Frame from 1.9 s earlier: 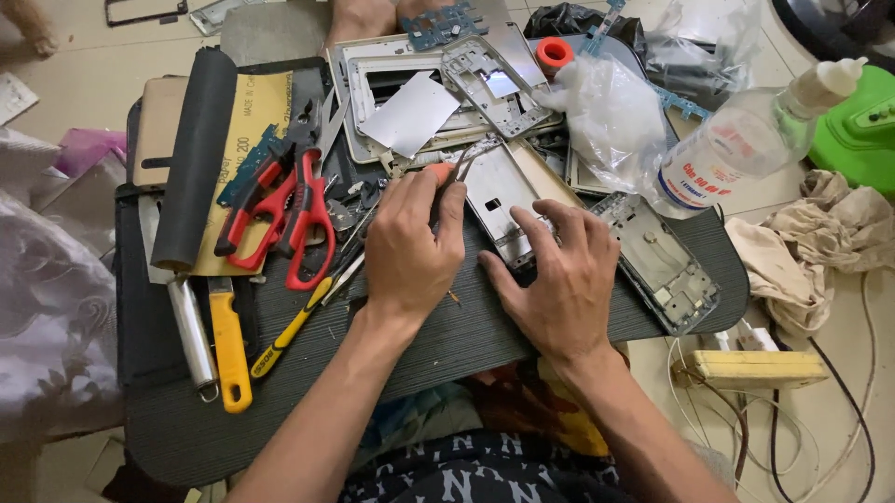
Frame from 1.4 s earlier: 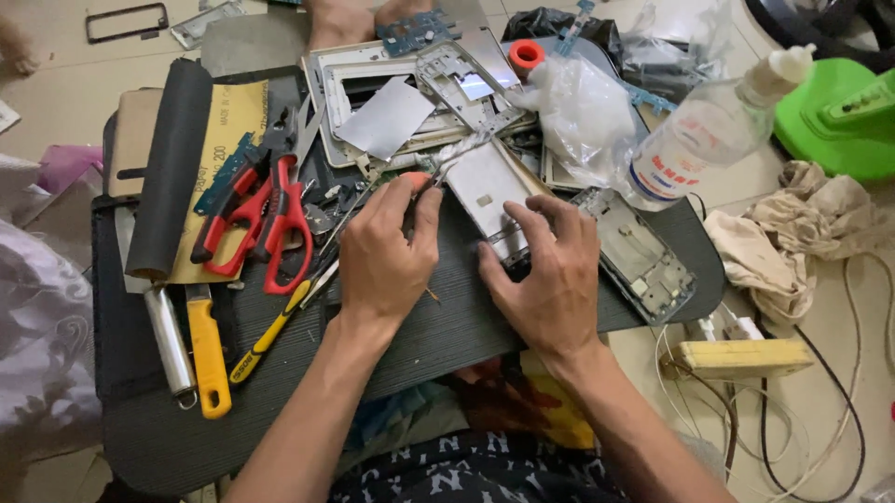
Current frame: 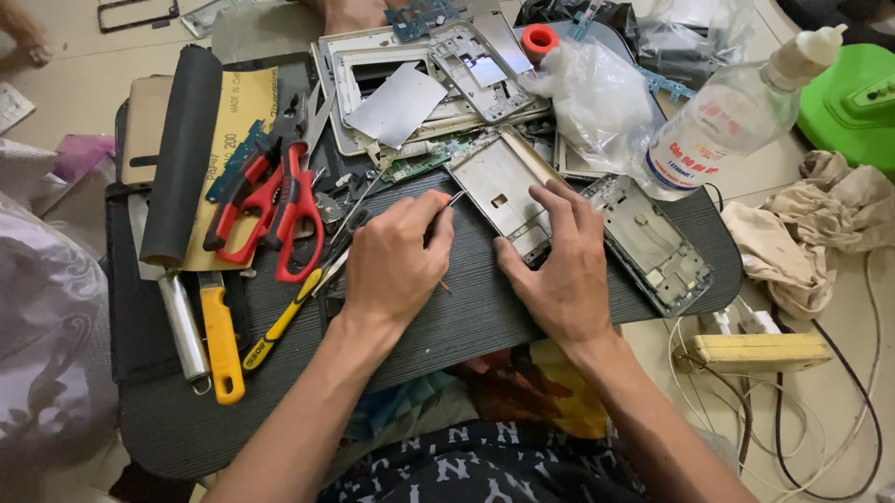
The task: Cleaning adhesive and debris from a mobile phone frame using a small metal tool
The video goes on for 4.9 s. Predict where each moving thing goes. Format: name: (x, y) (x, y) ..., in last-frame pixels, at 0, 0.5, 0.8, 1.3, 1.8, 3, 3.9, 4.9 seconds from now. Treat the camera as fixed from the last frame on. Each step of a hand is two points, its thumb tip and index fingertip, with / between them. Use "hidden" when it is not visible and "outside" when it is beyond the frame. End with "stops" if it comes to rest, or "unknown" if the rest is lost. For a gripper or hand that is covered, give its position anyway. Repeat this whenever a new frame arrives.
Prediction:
silver phone frame: (506, 196) (507, 197) (507, 196) (507, 194) (506, 193) (495, 201) stops
metal tweezers: (452, 201) (448, 201) (451, 206) (456, 221) hidden (440, 199) (416, 194) (425, 194)
orange-handled small tool: hidden hidden hidden hidden (466, 172) (453, 172) (426, 165) (438, 166)
left hand: (449, 211)/(449, 214) (445, 212)/(445, 212) (449, 214)/(448, 221) (460, 218)/(460, 216) (463, 181)/(483, 180) (484, 189)/(465, 177) (454, 171)/(451, 176) (461, 171)/(451, 174)

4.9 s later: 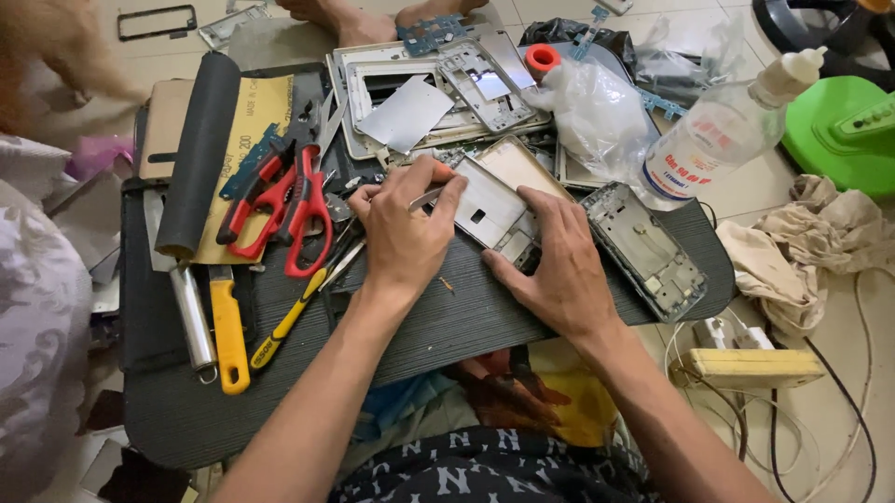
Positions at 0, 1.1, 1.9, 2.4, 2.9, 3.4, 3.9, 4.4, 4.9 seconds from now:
metal tweezers: (427, 198) (411, 196) stops
orange-handled small tool: (441, 172) (414, 169) stops
left hand: (462, 177)/(453, 180) (438, 169)/(431, 177) stops

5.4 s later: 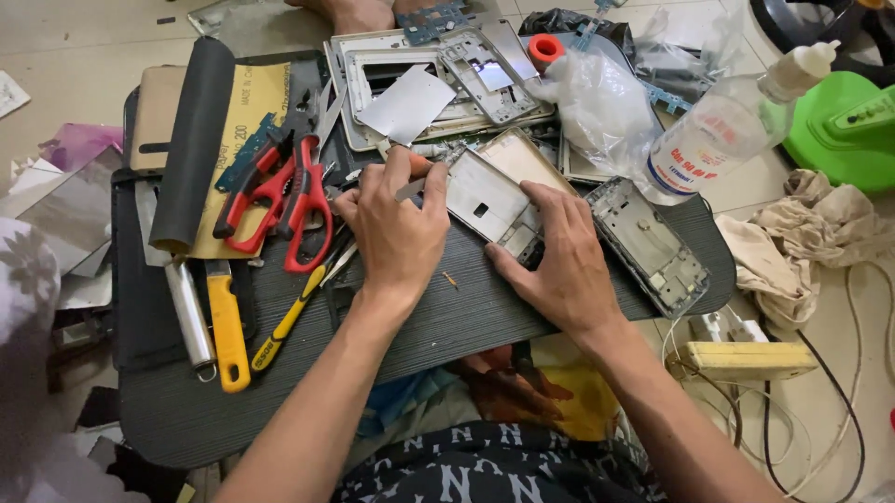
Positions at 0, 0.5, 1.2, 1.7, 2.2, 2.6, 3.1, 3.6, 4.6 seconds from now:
metal tweezers: (413, 189) (411, 188) (411, 188) (410, 190) (410, 187) (409, 187) (416, 189) (438, 189) (439, 184)
orange-handled small tool: (418, 163) (417, 163) (415, 164) (416, 166) (415, 163) (416, 163) (423, 165) (442, 161) hidden
left hand: (444, 164)/(431, 172) (442, 162)/(430, 171) (442, 165)/(427, 172) (443, 165)/(429, 172) (443, 163)/(430, 171) (442, 162)/(428, 170) (447, 164)/(434, 171) (478, 169)/(455, 164) (474, 175)/(451, 168)

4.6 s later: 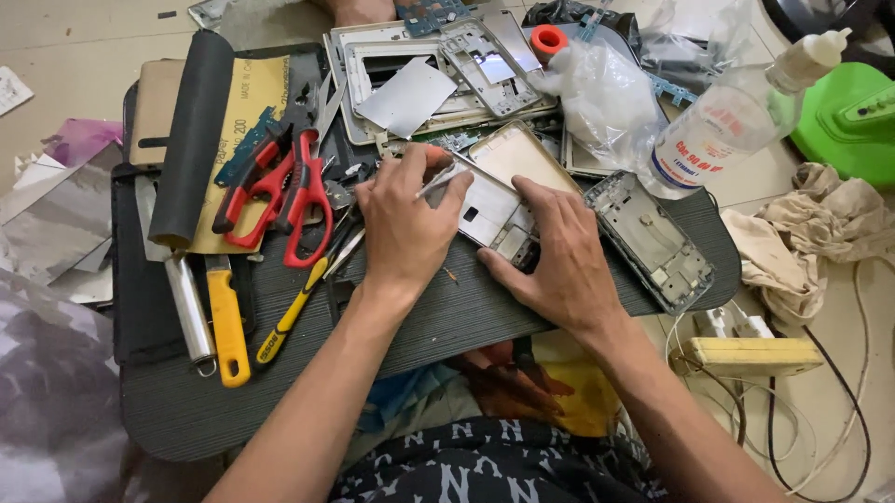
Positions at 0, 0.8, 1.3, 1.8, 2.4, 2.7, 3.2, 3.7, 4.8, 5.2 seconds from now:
silver phone frame: (489, 210) (499, 208) (500, 216) (495, 215) (515, 210) (520, 207) (520, 207) (518, 208) (512, 217) (512, 218)
metal tweezers: (438, 180) (411, 191) (406, 209) (429, 207) (443, 216) (446, 205) (450, 204) (442, 204) (430, 197) (430, 201)
left hand: (473, 171)/(450, 163) (446, 166)/(434, 164) (448, 194)/(432, 189) (467, 203)/(452, 191) (481, 214)/(467, 199) (481, 207)/(469, 194) (484, 206)/(474, 196) (478, 209)/(470, 197) (472, 201)/(459, 190) (471, 204)/(460, 193)
right hand: (482, 253)/(516, 171) (508, 248)/(518, 176) (478, 247)/(511, 182) (481, 249)/(526, 182) (488, 239)/(547, 179) (493, 237)/(554, 187) (494, 236)/(548, 192) (492, 240)/(550, 189) (487, 247)/(547, 196) (488, 246)/(545, 195)

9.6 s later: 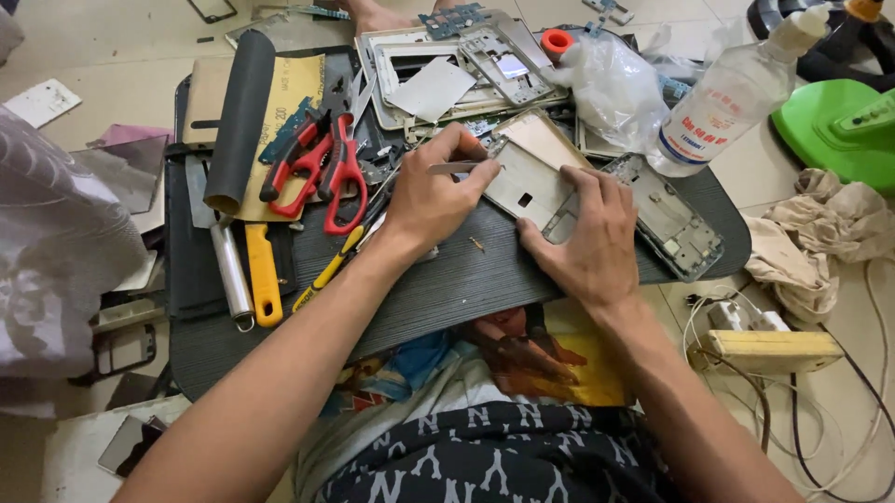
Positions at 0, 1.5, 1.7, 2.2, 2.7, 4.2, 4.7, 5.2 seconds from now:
silver phone frame: (533, 191) (537, 184) (536, 187) (551, 162) (579, 142) (564, 161) (562, 161) (563, 153)
right hand: (520, 223)/(566, 168) (526, 211)/(573, 164) (556, 198)/(575, 161) (577, 157)/(570, 160) (578, 170)/(595, 159) (557, 179)/(546, 219) (549, 180)/(545, 220) (545, 178)/(553, 206)

